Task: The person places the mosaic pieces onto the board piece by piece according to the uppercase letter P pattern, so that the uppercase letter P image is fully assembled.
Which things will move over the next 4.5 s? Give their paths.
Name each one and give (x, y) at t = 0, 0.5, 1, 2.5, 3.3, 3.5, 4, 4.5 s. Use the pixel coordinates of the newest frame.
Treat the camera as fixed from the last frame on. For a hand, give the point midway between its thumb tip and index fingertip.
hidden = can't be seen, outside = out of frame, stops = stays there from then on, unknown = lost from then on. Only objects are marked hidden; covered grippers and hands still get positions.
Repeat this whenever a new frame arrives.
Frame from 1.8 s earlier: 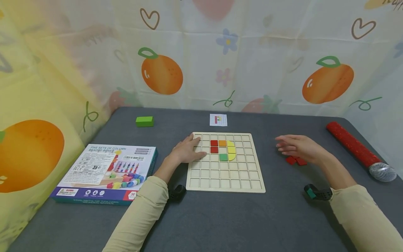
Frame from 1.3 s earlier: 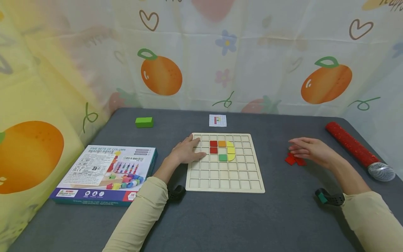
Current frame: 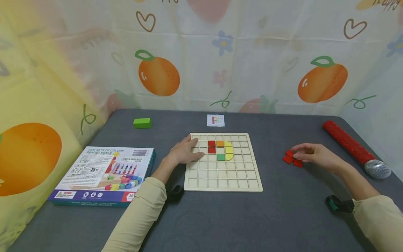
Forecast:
red square mosaic tile: (298, 163) (297, 162) (299, 161) (260, 152) (237, 151) (232, 152) (223, 153) (218, 156)
right hand: (290, 153) (290, 159) (290, 159) (254, 152) (233, 151) (228, 152) (219, 152) (213, 153)

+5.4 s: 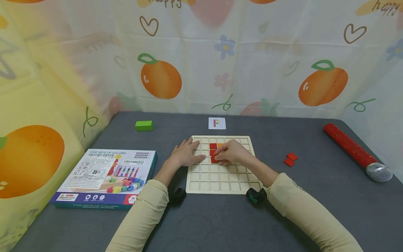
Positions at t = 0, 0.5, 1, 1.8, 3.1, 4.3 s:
right hand: (210, 157) (210, 155) (214, 152) (241, 144) (277, 136) (285, 150)

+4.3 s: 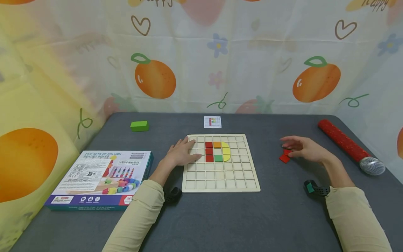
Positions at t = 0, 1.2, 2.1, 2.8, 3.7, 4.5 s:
red square mosaic tile: (287, 152) (288, 151) (286, 142) (271, 144) (250, 150) (234, 161)
right hand: (280, 147) (281, 149) (281, 141) (267, 144) (246, 150) (230, 160)

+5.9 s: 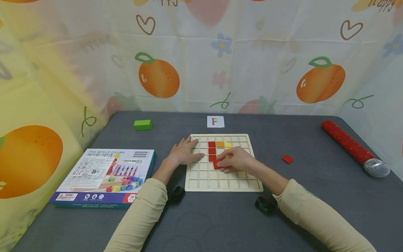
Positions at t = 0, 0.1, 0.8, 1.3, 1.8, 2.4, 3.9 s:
right hand: (213, 163) (212, 163) (210, 162) (210, 161) (221, 158) (243, 151) (278, 146)

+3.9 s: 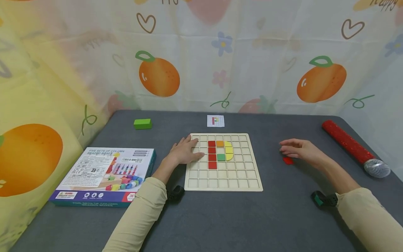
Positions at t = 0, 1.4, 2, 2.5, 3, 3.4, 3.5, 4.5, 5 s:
red square mosaic tile: (288, 160) (289, 160) (282, 155) (271, 157) (258, 161) (249, 161) (246, 162) (226, 168) (220, 172)
right hand: (278, 146) (281, 158) (278, 154) (268, 156) (255, 159) (246, 160) (242, 161) (224, 168) (217, 170)

